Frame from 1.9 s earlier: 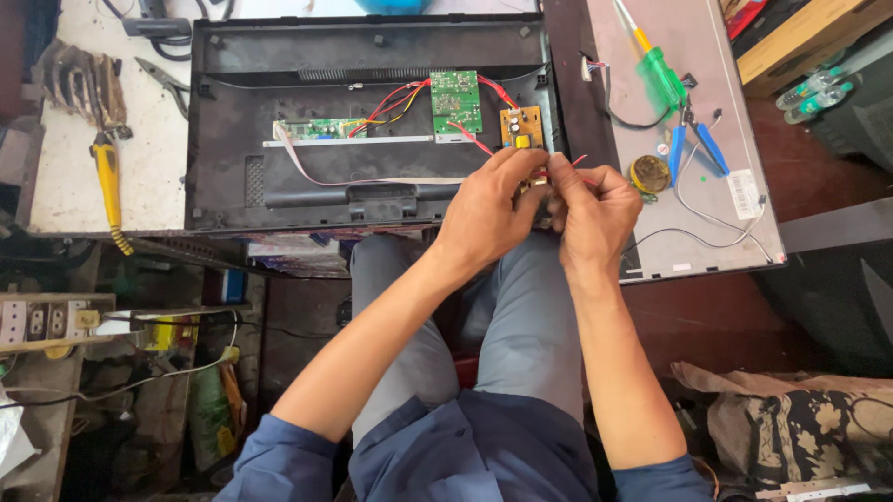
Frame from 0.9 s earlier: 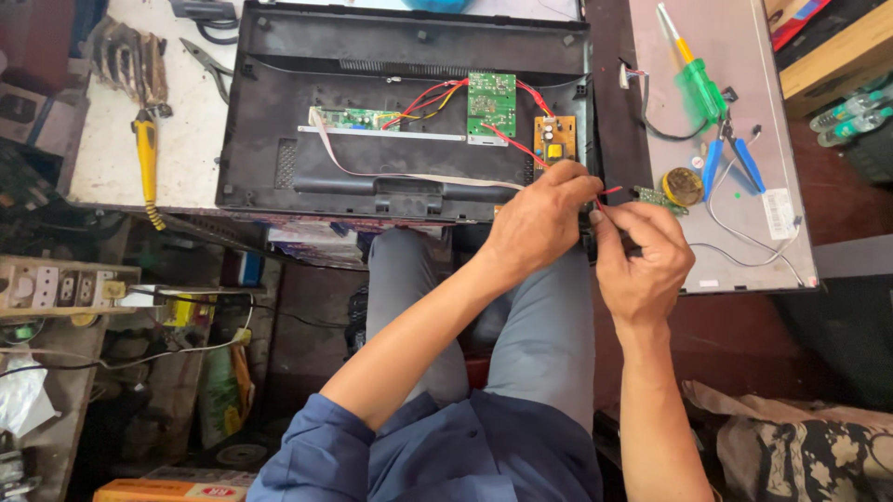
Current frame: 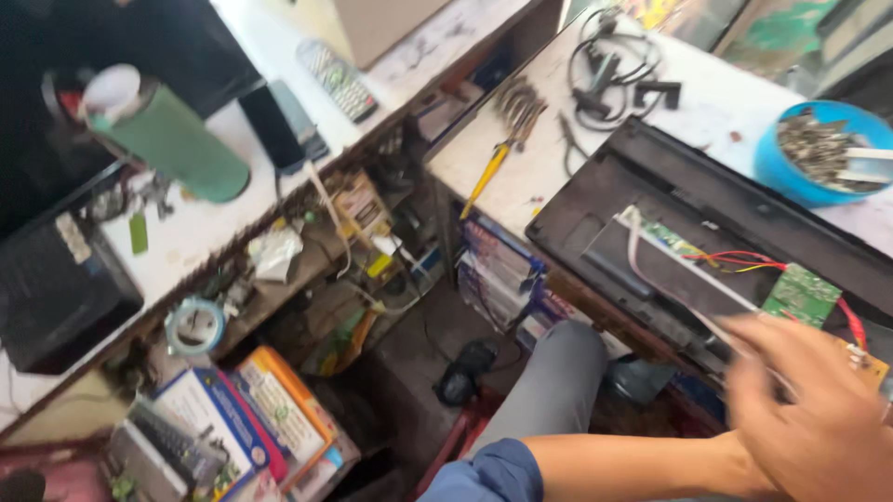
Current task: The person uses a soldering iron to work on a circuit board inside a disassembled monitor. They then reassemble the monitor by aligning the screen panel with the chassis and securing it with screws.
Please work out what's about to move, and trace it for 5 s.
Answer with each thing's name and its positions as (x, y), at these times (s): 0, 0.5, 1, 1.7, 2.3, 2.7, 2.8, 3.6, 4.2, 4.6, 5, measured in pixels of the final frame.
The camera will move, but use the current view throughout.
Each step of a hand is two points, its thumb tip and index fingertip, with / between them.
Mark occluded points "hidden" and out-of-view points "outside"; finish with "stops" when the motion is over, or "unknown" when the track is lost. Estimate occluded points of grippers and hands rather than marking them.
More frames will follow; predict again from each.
yellow soldering iron: (493, 165) (487, 160) (681, 245) outside outside outside outside outside outside outside outside
red wire pair: (854, 329) (813, 341) (833, 350) (827, 353) (826, 354) stops
left hand: (834, 471)/(877, 448) (811, 431)/(832, 424) (816, 422)/(839, 421) (831, 428)/(831, 421) (825, 422)/(825, 418) stops
right hand: (732, 347)/(732, 316) (471, 200)/(471, 172) (676, 266)/(699, 270) outside outside outside outside outside outside outside outside

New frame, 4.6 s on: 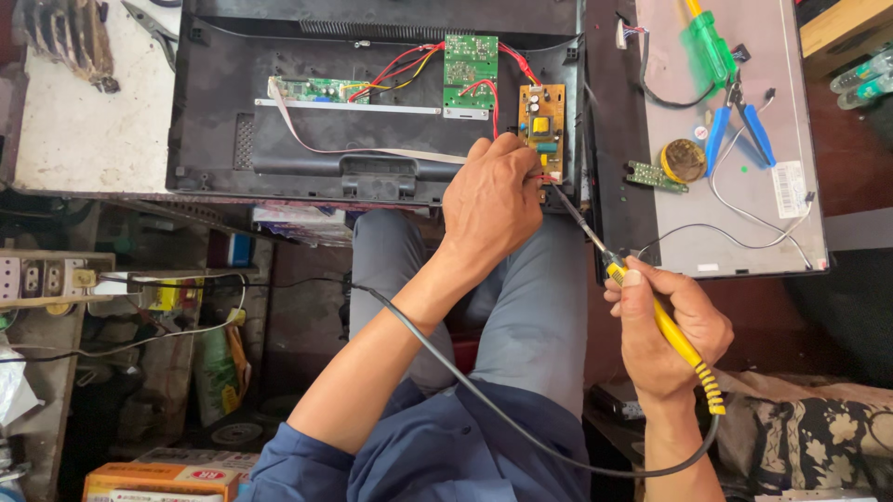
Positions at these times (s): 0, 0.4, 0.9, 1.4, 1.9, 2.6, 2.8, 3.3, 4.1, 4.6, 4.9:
yellow soldering iron: (645, 298) (668, 313) (649, 304) (655, 309) (648, 305) (642, 302) (642, 302) (664, 312) (679, 314) stops
right hand: (632, 273)/(632, 261) (666, 284)/(657, 278) (639, 276)/(637, 267) (646, 280)/(643, 272) (639, 278)/(637, 268) (633, 275)/(632, 267) (632, 275)/(631, 267) (661, 280)/(654, 273) (679, 287)/(667, 283) stops

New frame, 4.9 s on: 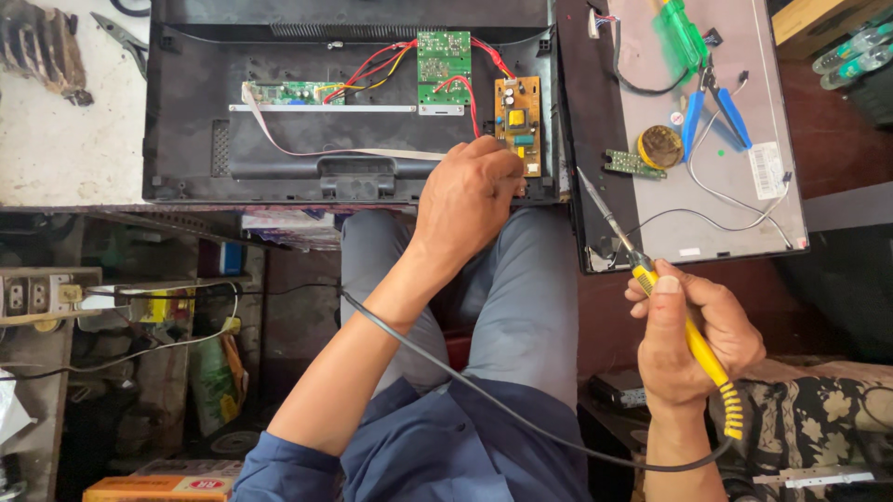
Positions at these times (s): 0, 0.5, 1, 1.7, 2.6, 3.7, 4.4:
yellow soldering iron: (667, 307) (667, 307) (665, 308) (670, 308) (640, 294) (632, 291) (628, 291)
right hand: (667, 280)/(658, 276) (669, 279)/(661, 276) (664, 281)/(658, 276) (669, 282)/(662, 280) (631, 268)/(628, 257) (621, 262)/(620, 259) (616, 264)/(617, 261)

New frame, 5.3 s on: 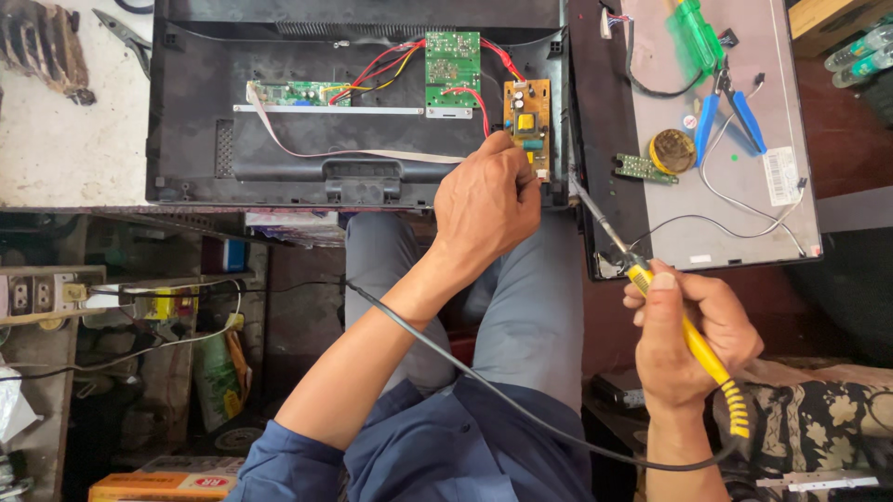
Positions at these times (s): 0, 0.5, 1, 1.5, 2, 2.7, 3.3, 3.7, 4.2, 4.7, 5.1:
yellow soldering iron: (666, 305) (669, 307) (679, 307) (683, 308) (577, 208) (93, 146) (67, 145) stops
red wire pair: (487, 128) (486, 129) (484, 129) (484, 127) (441, 138) (441, 138) (441, 138) (516, 135) (518, 138) (513, 169) (513, 177)
left hand: (529, 178)/(519, 188) (527, 177)/(517, 188) (527, 180)/(515, 188) (526, 180)/(515, 183) (438, 291)/(441, 271) (278, 352)/(281, 326) (334, 228)/(347, 202) (518, 112)/(518, 99) (510, 121)/(521, 110) (502, 118)/(498, 112) (503, 115)/(503, 103)
right hand: (664, 274)/(657, 271) (668, 278)/(660, 276) (682, 279)/(669, 277) (683, 280)/(674, 276) (560, 186)/(558, 162) (113, 179)/(86, 137) (518, 151)/(526, 133) (521, 184)/(530, 173) (518, 180)/(523, 180) (579, 188)/(577, 171) (537, 239)/(534, 213)

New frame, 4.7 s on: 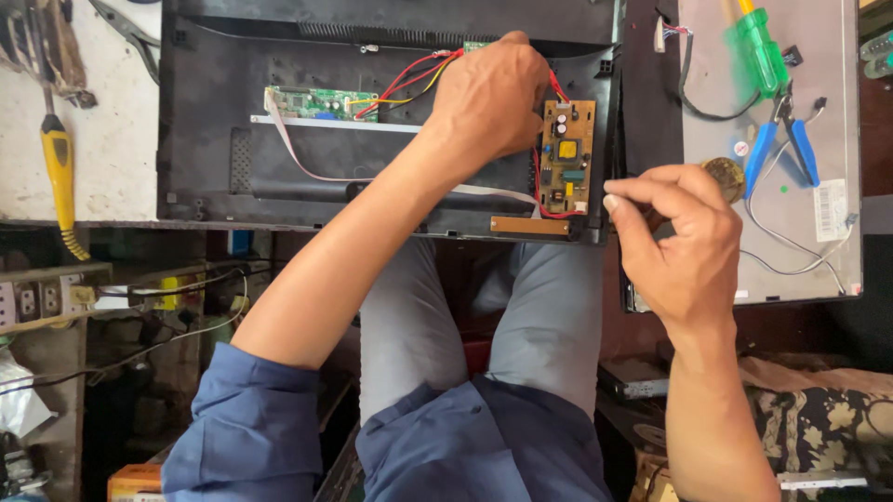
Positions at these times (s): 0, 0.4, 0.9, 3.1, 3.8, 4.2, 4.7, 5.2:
red wire pair: (537, 174) (535, 178) (456, 201) stops
blue bowl of screws: outside outside outside (152, 183) hidden hidden hidden hidden
left hand: (525, 114)/(522, 107) (527, 110)/(527, 97) (413, 224)/(378, 184) (190, 421)/(157, 339) outside outside (30, 461)/outside (315, 357)/(306, 349)
right hand: (610, 203)/(609, 185) (561, 252)/(560, 225) (633, 184)/(640, 177) (254, 207)/(216, 173) outside outside outside (603, 237)/(607, 230)

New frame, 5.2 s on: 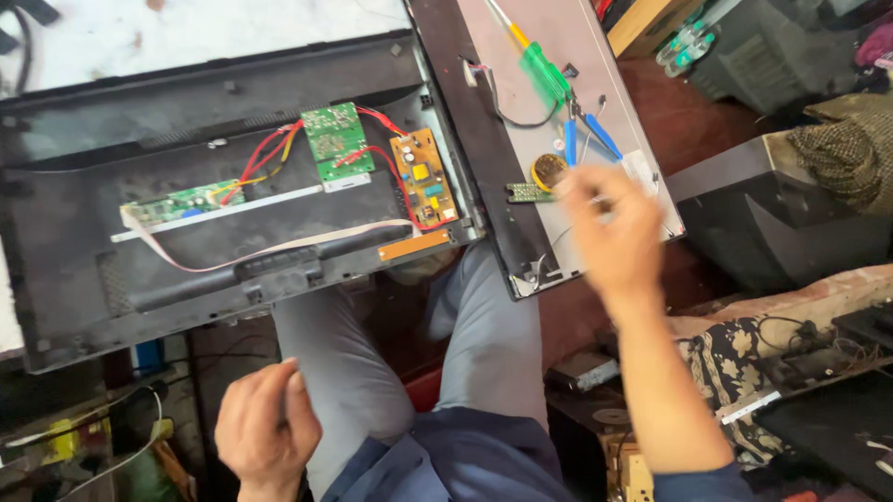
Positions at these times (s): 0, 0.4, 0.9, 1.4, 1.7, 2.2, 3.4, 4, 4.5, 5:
blue-handled wire cutters: (583, 128) (632, 134) (366, 399) hidden hidden hidden hidden hidden hidden hidden
round yellow flux tin: (550, 172) (550, 172) (550, 172) (550, 172) (550, 172) (550, 172) (550, 172) (550, 172) (289, 207) outside
small narrow green circuit board: (529, 192) (529, 192) (529, 192) (529, 192) (529, 192) (529, 192) (529, 192) (509, 272) (496, 326) (505, 315)
left hand: (300, 364)/(290, 355) (447, 370)/(445, 353) (334, 386)/(332, 358) (305, 416)/(296, 385) (368, 353)/(363, 330) (414, 344)/(413, 331) (331, 365)/(330, 337) (565, 213)/(580, 148) (552, 181)/(550, 178) outside
right hand: (554, 193)/(556, 189) (610, 143)/(639, 118) (380, 400)/(360, 381) (351, 243)/(355, 237) (410, 389)/(405, 381) (633, 126)/(640, 127) (369, 237)/(374, 232) (429, 367)/(422, 357) (490, 318)/(487, 308) (490, 341)/(485, 321)

